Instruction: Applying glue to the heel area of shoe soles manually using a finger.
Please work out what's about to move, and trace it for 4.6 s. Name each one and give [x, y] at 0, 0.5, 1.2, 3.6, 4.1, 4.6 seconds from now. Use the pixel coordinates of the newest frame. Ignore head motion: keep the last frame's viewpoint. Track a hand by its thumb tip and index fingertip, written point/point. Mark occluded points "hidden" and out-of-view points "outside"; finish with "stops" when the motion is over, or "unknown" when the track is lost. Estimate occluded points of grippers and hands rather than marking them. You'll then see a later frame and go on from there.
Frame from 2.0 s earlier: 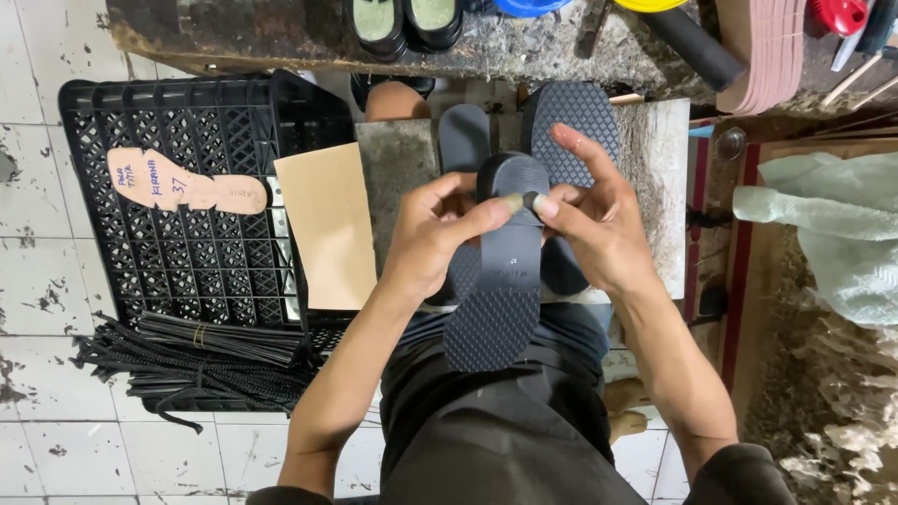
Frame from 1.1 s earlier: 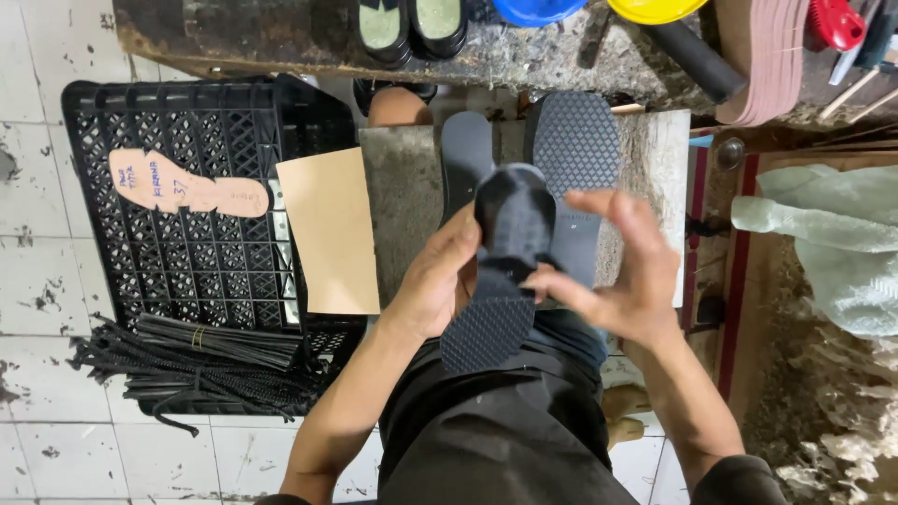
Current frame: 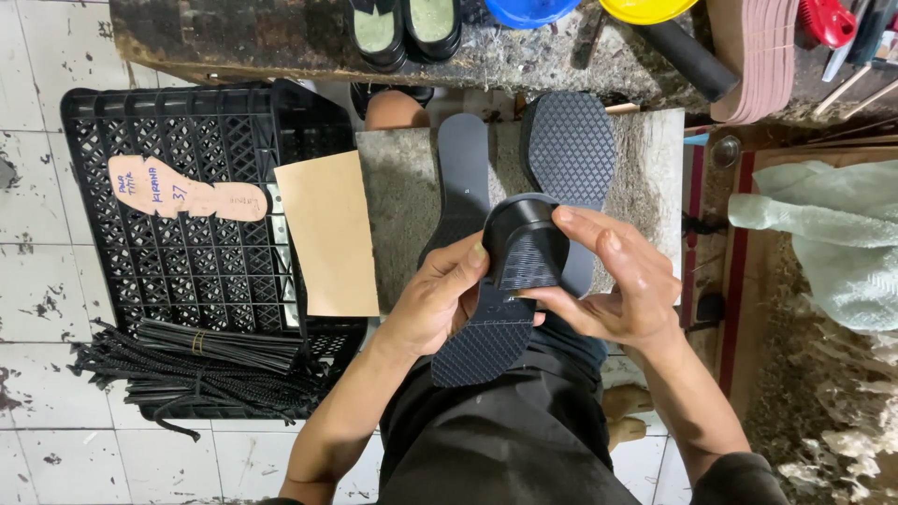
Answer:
black rubber shoe sole: [501, 306] [503, 293] [509, 292] outside outside outside
black block heel: [526, 243] [518, 218] [514, 207] hidden hidden hidden
left hand: [483, 256]/[516, 221] [481, 228]/[510, 195] [505, 235]/[500, 215] outside unknown
right hand: [522, 283]/[602, 225] [543, 249]/[591, 152] [540, 229]/[564, 152] outside outside outside

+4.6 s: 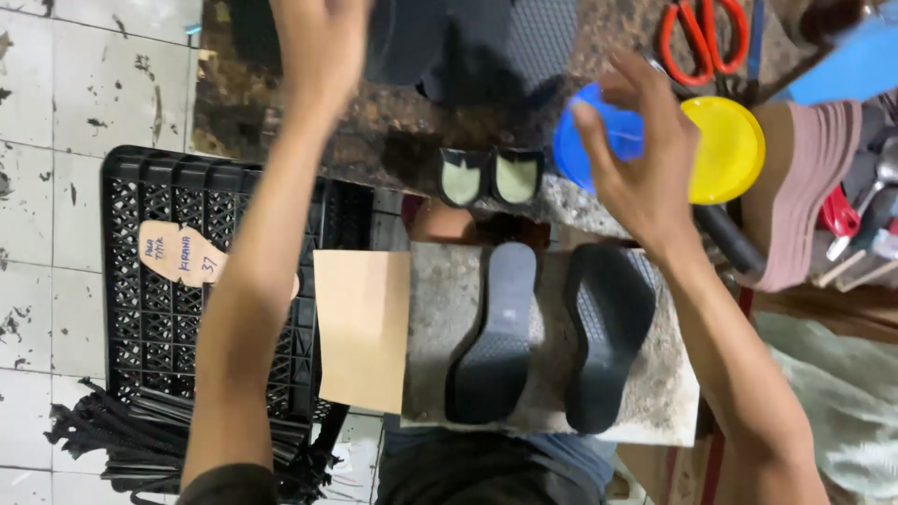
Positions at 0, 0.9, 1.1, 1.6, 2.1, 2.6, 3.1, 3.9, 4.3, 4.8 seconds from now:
black block heel: [463, 178] [514, 336] [522, 364] [545, 407] [558, 436] [566, 460] [566, 442] [568, 452] [557, 442] [563, 445]
right hand: [566, 110]/[600, 57] [628, 259]/[632, 249] [666, 467]/[633, 396] outside/[580, 478] outside outside/[616, 485] outside/[595, 491] outside outside outside

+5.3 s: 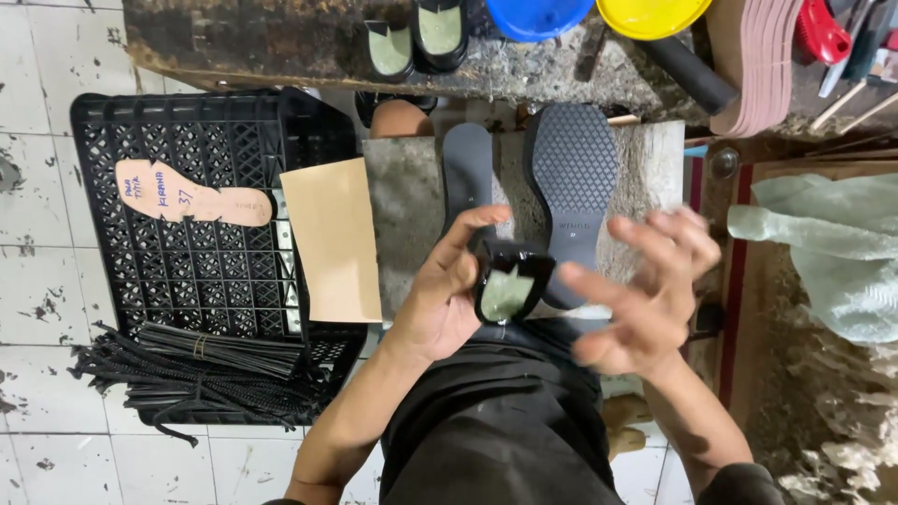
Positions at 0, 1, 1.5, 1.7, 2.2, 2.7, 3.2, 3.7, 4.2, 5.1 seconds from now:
black rubber shoe sole: [467, 194] [470, 225] [483, 265] [506, 288] [518, 317] [521, 313] [525, 320] [525, 310] [524, 318] [519, 293]
black block heel: [511, 282] [553, 242] [580, 249] [562, 256] [545, 260] [544, 258] [546, 267] [543, 257] [540, 259] [525, 212]
left hand: [471, 262]/[503, 215] [494, 186]/[468, 128] [444, 197]/[503, 186] [478, 223]/[509, 203] [498, 261]/[525, 242] [505, 266]/[530, 238] [500, 276]/[526, 253] [504, 267]/[529, 241] [535, 304]/[525, 262] [521, 232]/[508, 215]
right hand: [565, 345]/[553, 265] [582, 270]/[578, 177] [602, 290]/[612, 174] [559, 306]/[646, 191] [539, 297]/[661, 230] [536, 292]/[651, 228] [543, 309]/[643, 256] [569, 290]/[613, 191] [564, 292]/[610, 189] [549, 228]/[577, 160]

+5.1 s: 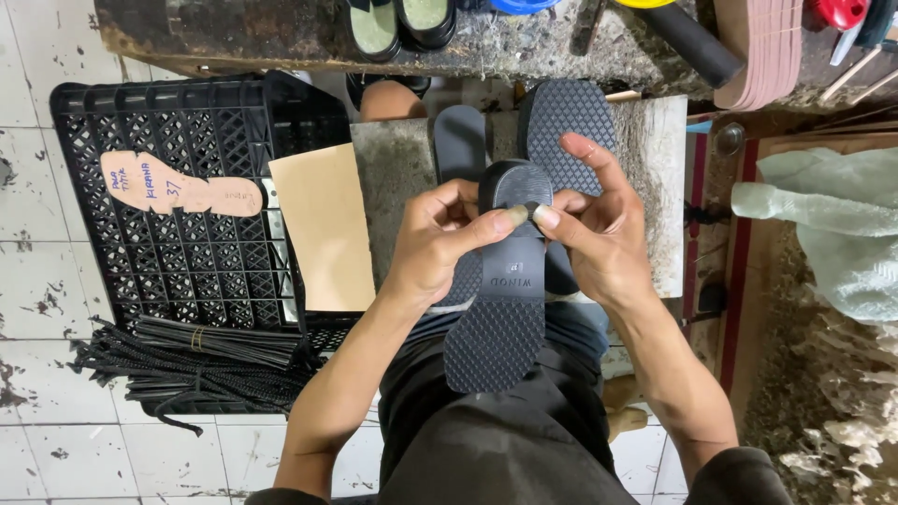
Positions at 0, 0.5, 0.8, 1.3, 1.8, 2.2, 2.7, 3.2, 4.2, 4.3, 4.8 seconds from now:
black rubber shoe sole: [508, 283] [505, 277] [504, 277] [472, 251] outside outside outside outside outside outside hidden
black block heel: [516, 196] [517, 203] [516, 205] [479, 179] outside hidden hidden hidden hidden hidden hidden
black block heel: [425, 13] [425, 13] [425, 13] [425, 13] [425, 13] [425, 13] [425, 13] [425, 13] [459, 215] [457, 214] [489, 256]
left hand: [511, 218]/[499, 201] [515, 235]/[502, 210] [514, 241]/[501, 213] [473, 224]/[463, 183] [303, 103]/[172, 6] outside outside [374, 7]/outside [439, 223]/[448, 180] [419, 212]/[440, 166] [456, 279]/[460, 217]
right hand: [542, 213]/[571, 141] [539, 229]/[578, 142] [538, 233]/[580, 145] [504, 212]/[560, 107] outside outside outside [479, 28]/outside [520, 32]/[538, 20] [552, 58]/[542, 52] [488, 385]/[477, 271]

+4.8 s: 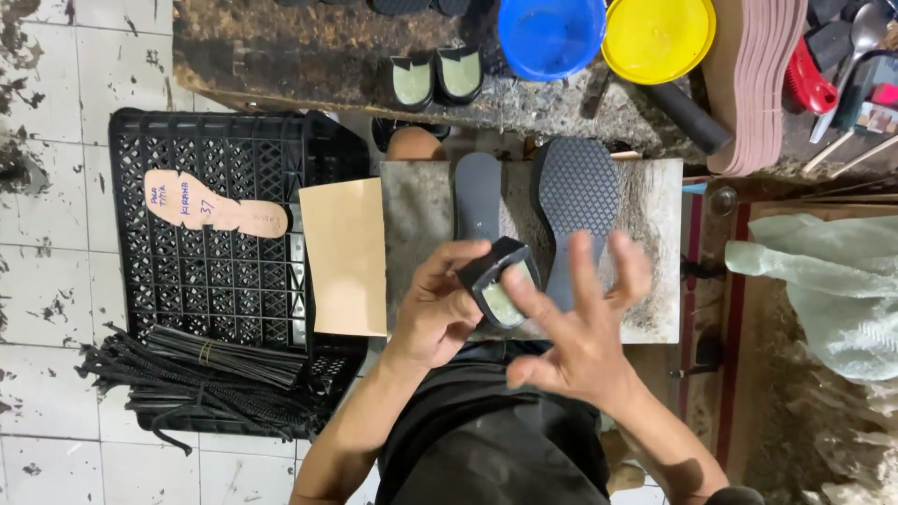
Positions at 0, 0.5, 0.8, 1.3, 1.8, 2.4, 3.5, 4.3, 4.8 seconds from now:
black rubber shoe sole: [478, 217] [478, 217] [478, 217] [478, 217] [478, 217] [478, 217] [478, 217] [475, 246] [483, 273]
black block heel: [502, 285] [517, 305] [512, 305] [525, 307] [521, 305] [508, 300] [520, 328] [551, 282] [579, 273]
left hand: [474, 301]/[480, 246] [480, 313]/[499, 266] [477, 316]/[494, 266] [482, 307]/[509, 260] [478, 288]/[512, 253] [467, 289]/[499, 248] [496, 322]/[517, 271] [496, 214]/[478, 160] [449, 223]/[511, 229]
right hand: [501, 397]/[497, 291] [501, 401]/[508, 298] [505, 385]/[539, 275] [508, 405]/[515, 293] [516, 425]/[513, 313] [505, 402]/[517, 300] [575, 313]/[559, 234] [579, 302]/[587, 197] [622, 291]/[613, 193]

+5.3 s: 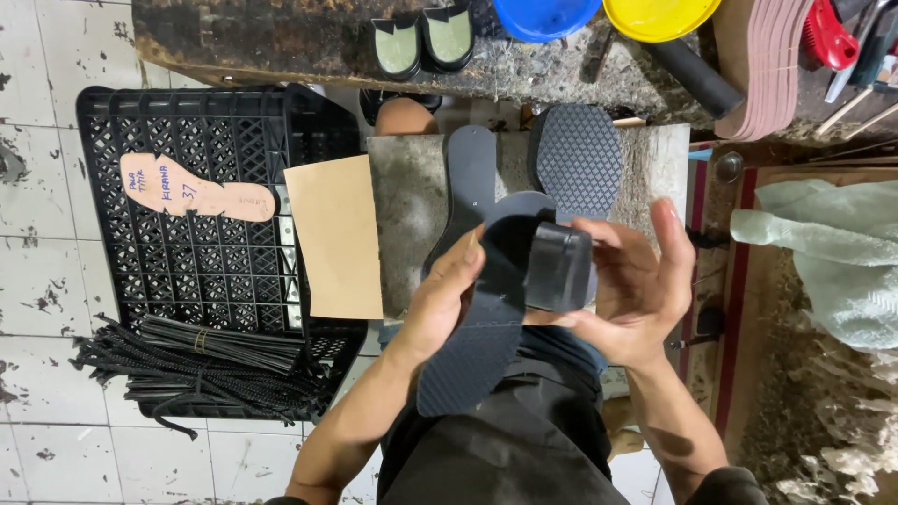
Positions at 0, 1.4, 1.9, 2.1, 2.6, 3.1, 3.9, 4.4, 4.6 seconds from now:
black rubber shoe sole: [487, 306] [516, 340] [515, 337] [515, 338] [507, 337] [515, 304] [508, 297] [504, 303] [506, 313]
black block heel: [558, 267] [546, 283] [544, 282] [545, 283] [534, 275] [531, 234] [504, 220] [520, 238] [531, 252]
left hand: [484, 253]/[516, 217] [496, 290]/[541, 277] [497, 283]/[535, 287] [495, 287]/[535, 285] [483, 279]/[518, 263] [495, 243]/[509, 216] [491, 234]/[488, 211] [504, 254]/[499, 223] [501, 257]/[510, 230]
right hand: [556, 320]/[672, 202] [541, 325]/[667, 296] [540, 321]/[660, 301] [541, 323]/[652, 302] [541, 331]/[657, 260] [558, 255]/[590, 168] [531, 285]/[583, 179] [527, 288]/[612, 183] [535, 296]/[619, 216]

